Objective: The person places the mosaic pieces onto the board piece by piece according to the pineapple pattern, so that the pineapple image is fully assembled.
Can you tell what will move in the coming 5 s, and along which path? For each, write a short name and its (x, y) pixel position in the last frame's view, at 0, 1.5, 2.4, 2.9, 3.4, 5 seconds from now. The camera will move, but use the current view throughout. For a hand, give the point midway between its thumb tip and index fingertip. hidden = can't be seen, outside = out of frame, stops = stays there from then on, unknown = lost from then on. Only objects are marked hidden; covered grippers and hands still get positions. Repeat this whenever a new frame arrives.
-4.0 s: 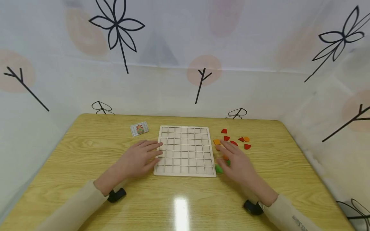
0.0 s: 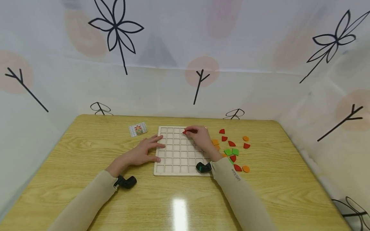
orange square mosaic piece: (215, 142) (215, 142) (215, 142) (215, 142) (215, 142) (184, 137)

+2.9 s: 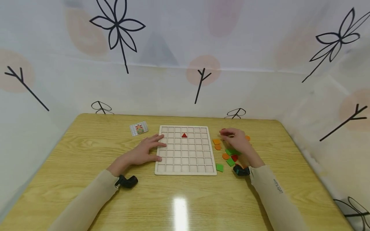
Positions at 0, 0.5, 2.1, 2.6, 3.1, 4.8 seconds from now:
orange square mosaic piece: (217, 141) (216, 141) (185, 136) (184, 138) (185, 138) (185, 141)
right hand: (228, 135) (227, 141) (193, 135) (192, 136) (193, 136) (215, 128)

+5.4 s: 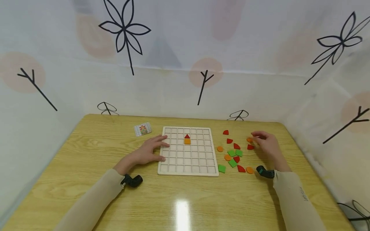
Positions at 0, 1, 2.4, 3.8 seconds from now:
red quarter-circle mosaic piece: (250, 147) (250, 147) (235, 140) (196, 139)
right hand: (260, 136) (257, 140) (241, 142) (205, 139)

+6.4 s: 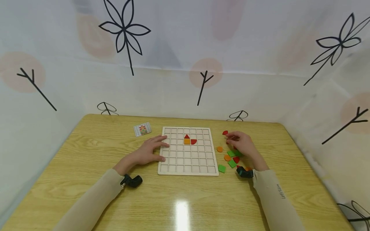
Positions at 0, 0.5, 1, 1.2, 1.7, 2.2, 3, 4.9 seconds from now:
red quarter-circle mosaic piece: hidden (230, 141) (227, 141) (223, 141) (208, 140) (191, 138) (181, 139) (181, 142)
right hand: (234, 139) (236, 141) (235, 141) (231, 141) (217, 140) (200, 138) (190, 139) (226, 134)

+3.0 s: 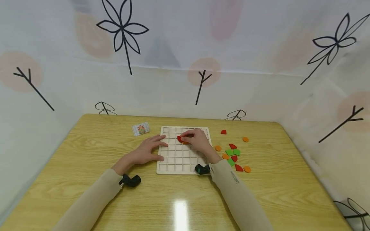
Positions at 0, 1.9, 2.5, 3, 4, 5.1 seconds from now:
orange round mosaic piece: (218, 148) (218, 148) hidden hidden (218, 148) (207, 146)
right hand: (188, 139) (224, 133) (202, 141) (201, 140) (225, 148) (214, 146)

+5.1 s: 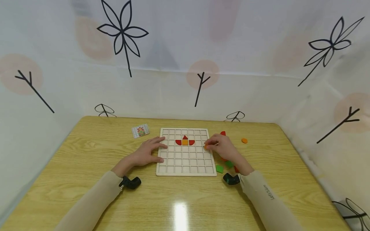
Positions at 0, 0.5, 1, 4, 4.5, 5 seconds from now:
orange round mosaic piece: (206, 147) (189, 147) (186, 148) stops
right hand: (213, 147) (197, 147) (193, 147) (230, 134) (223, 132) unknown

